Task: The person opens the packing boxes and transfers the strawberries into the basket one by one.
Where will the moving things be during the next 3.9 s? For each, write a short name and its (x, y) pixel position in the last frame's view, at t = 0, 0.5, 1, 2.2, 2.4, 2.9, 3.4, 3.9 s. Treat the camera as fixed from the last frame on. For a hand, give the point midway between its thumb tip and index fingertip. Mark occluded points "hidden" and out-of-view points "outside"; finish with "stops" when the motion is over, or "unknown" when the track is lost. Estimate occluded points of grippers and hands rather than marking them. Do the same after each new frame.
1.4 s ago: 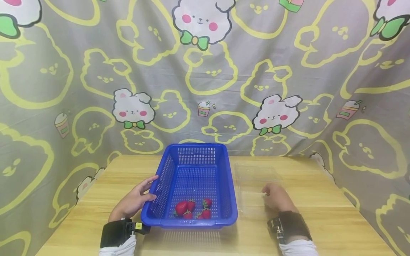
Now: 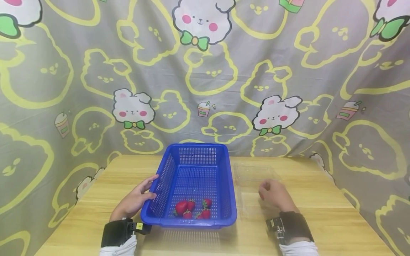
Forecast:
red strawberry: (262, 196) (261, 194) (257, 191) (248, 185) (245, 185) (238, 185) (233, 186) (229, 189)
right hand: (264, 194) (262, 191) (257, 188) (248, 181) (245, 181) (239, 180) (233, 182) (228, 185)

